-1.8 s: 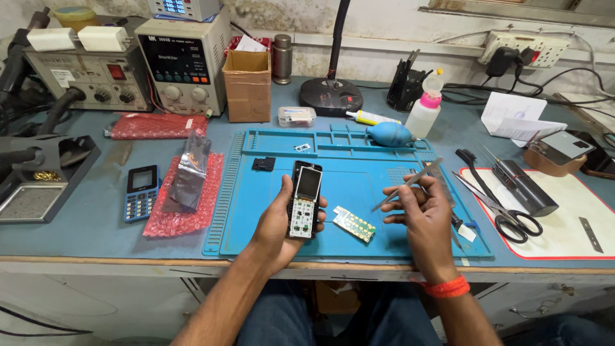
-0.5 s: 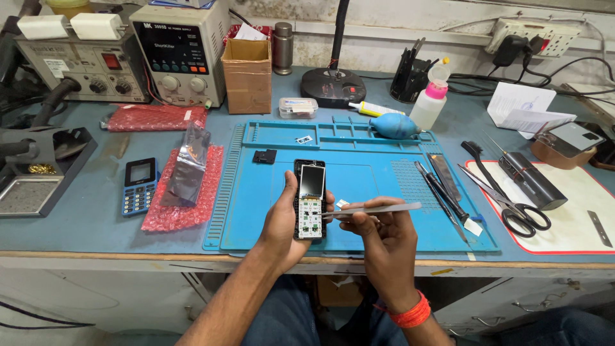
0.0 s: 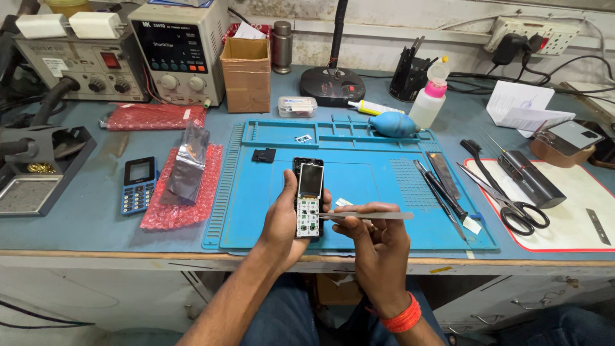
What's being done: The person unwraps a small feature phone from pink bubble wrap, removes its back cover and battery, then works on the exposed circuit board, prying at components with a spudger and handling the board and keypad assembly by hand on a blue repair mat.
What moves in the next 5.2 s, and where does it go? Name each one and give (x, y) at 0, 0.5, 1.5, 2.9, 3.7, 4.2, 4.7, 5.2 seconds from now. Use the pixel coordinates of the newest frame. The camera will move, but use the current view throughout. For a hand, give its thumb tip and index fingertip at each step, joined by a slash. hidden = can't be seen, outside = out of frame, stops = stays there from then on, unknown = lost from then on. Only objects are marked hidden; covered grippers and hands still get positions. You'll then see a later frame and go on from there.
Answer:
black phone housing: (308, 198) (314, 195) (317, 195) (293, 212) (292, 211) (306, 211) stops
phone circuit board with screen: (308, 200) (315, 198) (317, 204) (297, 213) (296, 210) (305, 212) stops
silver metal tweezers: (367, 215) (395, 201) (358, 197) (350, 254) (337, 274) (388, 231) (382, 227) (381, 217)
left hand: (284, 170)/(320, 188) (293, 172)/(324, 158) (302, 173)/(332, 190) (253, 185)/(278, 193) (259, 176)/(281, 190) (259, 165)/(317, 167) (271, 168)/(322, 168) (268, 168)/(321, 172)
right hand: (351, 215)/(359, 207) (392, 202)/(390, 195) (336, 210)/(340, 201) (334, 245)/(335, 236) (321, 262)/(326, 249) (366, 227)/(371, 223) (359, 224)/(363, 222) (367, 213)/(365, 214)

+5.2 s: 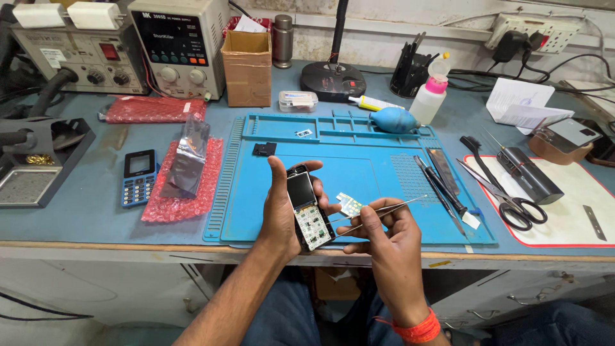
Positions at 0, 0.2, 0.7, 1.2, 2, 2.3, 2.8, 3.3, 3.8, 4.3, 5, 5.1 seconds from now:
black phone housing: (308, 209) (307, 207) (307, 207) (307, 208) (300, 207) (301, 207) (301, 208) (303, 204) (328, 209) (328, 209) (332, 216) (332, 217)
phone circuit board with screen: (308, 210) (306, 208) (307, 208) (308, 208) (301, 206) (301, 206) (302, 207) (303, 204) (326, 213) (327, 213) (330, 218) (330, 219)
silver metal tweezers: (381, 212) (391, 221) (382, 228) (377, 228) (382, 240) (386, 247) (391, 249) (410, 236) (435, 234) (439, 241) (420, 217) (419, 215)
left hand: (268, 162)/(321, 167) (265, 160)/(315, 164) (267, 160)/(316, 164) (271, 162)/(314, 167) (258, 160)/(303, 164) (254, 162)/(299, 167) (253, 165)/(298, 168) (255, 157)/(305, 162) (271, 153)/(349, 153) (270, 151)/(347, 151) (288, 151)/(354, 163) (287, 151)/(353, 166)
right hand: (367, 208)/(365, 209) (371, 218)/(372, 217) (362, 227)/(366, 224) (357, 227)/(363, 225) (363, 236)/(365, 230) (364, 244)/(371, 236) (370, 245)/(376, 238) (392, 232)/(389, 229) (405, 228)/(403, 220) (410, 232)/(417, 223) (402, 220)/(395, 210) (405, 218)/(395, 209)

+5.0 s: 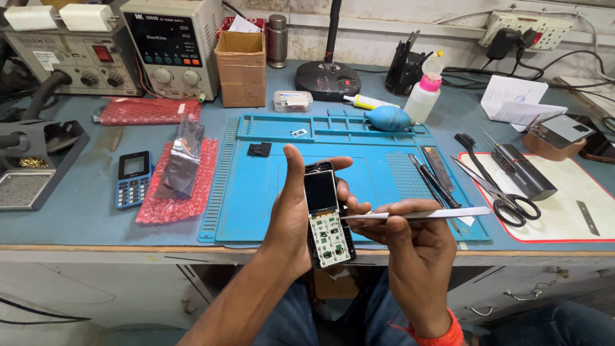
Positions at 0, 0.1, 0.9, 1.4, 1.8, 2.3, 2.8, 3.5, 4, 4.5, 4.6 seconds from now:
black phone housing: (328, 215) (328, 216) (324, 214) (309, 205) (307, 205) (305, 204) (303, 204) (306, 213) (304, 215) (311, 219) (312, 221)
phone circuit board with screen: (326, 217) (326, 218) (323, 215) (310, 204) (309, 204) (305, 203) (303, 202) (314, 199) (314, 203) (322, 206) (323, 207)
silver metal tweezers: (415, 215) (414, 213) (393, 208) (388, 217) (372, 226) (394, 235) (387, 245) (395, 242) (382, 223) (363, 220) (360, 217)
left hand: (283, 151)/(349, 162) (282, 151)/(348, 165) (280, 154)/(338, 165) (269, 150)/(313, 157) (266, 150)/(306, 157) (260, 149)/(304, 156) (258, 150)/(302, 156) (266, 155)/(301, 160) (280, 154)/(303, 158) (303, 160)/(313, 166) (306, 163)/(315, 169)
right hand: (397, 218)/(390, 209) (400, 216)/(391, 208) (398, 207)/(385, 203) (398, 207)/(374, 225) (378, 210)/(352, 236) (379, 230)/(374, 225) (367, 239)/(365, 235) (379, 235)/(373, 225) (356, 227)/(350, 215) (325, 236)/(333, 209) (323, 233)/(327, 216)

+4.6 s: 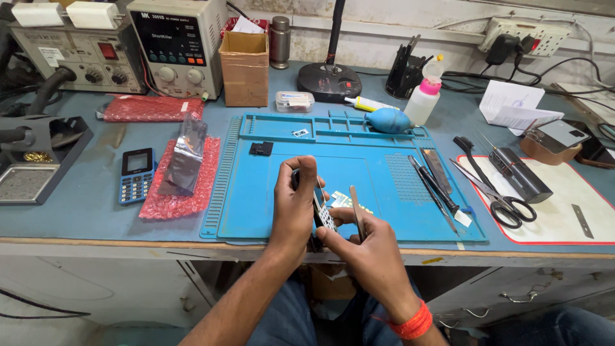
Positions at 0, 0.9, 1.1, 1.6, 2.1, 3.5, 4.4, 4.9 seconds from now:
black phone housing: (312, 219) (305, 206) (300, 204) (290, 177) (286, 168) (239, 145) stops
phone circuit board with screen: (323, 207) (343, 195) (349, 193) (355, 181) (357, 181) (366, 181) (357, 178) (348, 188)
silver metal tweezers: (358, 216) (382, 197) (387, 192) (392, 181) (393, 182) (391, 186) (390, 189) (389, 184)
left hand: (307, 162)/(315, 168) (272, 153)/(315, 160) (262, 159)/(292, 162) (291, 172)/(281, 146) (292, 163)/(295, 146) (353, 179)/(350, 163) (344, 175)/(344, 173) (336, 181)/(341, 170)
right hand: (323, 232)/(327, 215) (356, 207)/(350, 215) (361, 202)/(358, 213) (364, 190)/(360, 200) (369, 191)/(360, 196) (385, 183)/(363, 184) (385, 176)/(363, 184) (379, 178)/(357, 182)

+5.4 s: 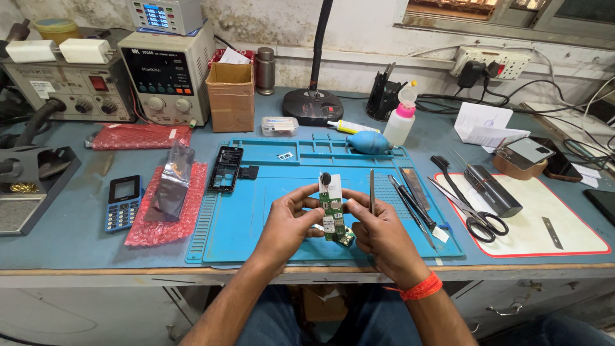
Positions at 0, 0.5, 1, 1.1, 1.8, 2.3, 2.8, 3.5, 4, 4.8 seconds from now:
phone circuit board with screen: (332, 206) (332, 204) (329, 202) (329, 202) (321, 200) (323, 202) (325, 203) (325, 203) (314, 200) (293, 203)
left hand: (324, 210)/(325, 185) (324, 208)/(323, 184) (321, 206)/(321, 180) (322, 205)/(321, 177) (318, 209)/(312, 177) (319, 213)/(313, 177) (320, 213)/(314, 179) (320, 214)/(315, 179) (314, 211)/(305, 175) (285, 210)/(305, 172)
right hand: (351, 203)/(336, 194) (348, 208)/(338, 196) (339, 215)/(334, 197) (338, 217)/(335, 198) (351, 209)/(341, 203) (347, 214)/(340, 209) (349, 215)/(342, 213) stops

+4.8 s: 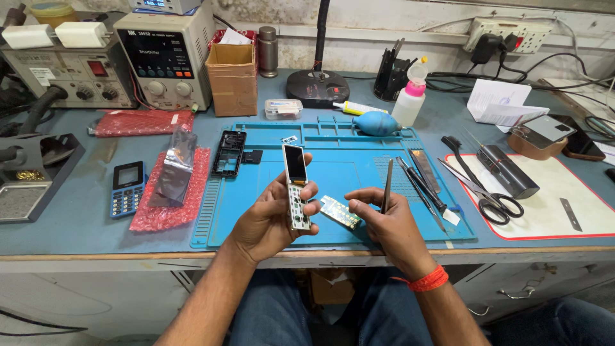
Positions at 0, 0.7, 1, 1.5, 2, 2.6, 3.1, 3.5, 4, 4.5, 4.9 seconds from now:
phone circuit board with screen: (298, 187) (301, 191) (322, 189) (324, 192) (326, 191) (330, 196) (332, 201) (334, 200) (333, 200) (326, 188) (324, 186)
silver metal tweezers: (387, 187) (387, 188) (388, 188) (388, 187) (390, 186) (385, 183) (367, 167) (364, 167) (367, 168) (380, 179) (363, 194)
left hand: (289, 195)/(310, 156) (294, 200)/(318, 160) (317, 199)/(322, 164) (321, 203)/(315, 169) (322, 202)/(316, 171) (325, 206)/(324, 173) (326, 210)/(330, 176) (327, 211)/(331, 177) (328, 209)/(330, 176) (323, 200)/(315, 168) (317, 197)/(312, 169)
right hand: (353, 202)/(347, 199) (353, 203)/(347, 199) (354, 203)/(347, 199) (356, 200)/(348, 195) (357, 200)/(349, 195) (351, 199)/(349, 178) (337, 185)/(339, 164) (336, 187)/(337, 166) (341, 187)/(347, 167) (351, 196)/(348, 191) (342, 219)/(352, 196)

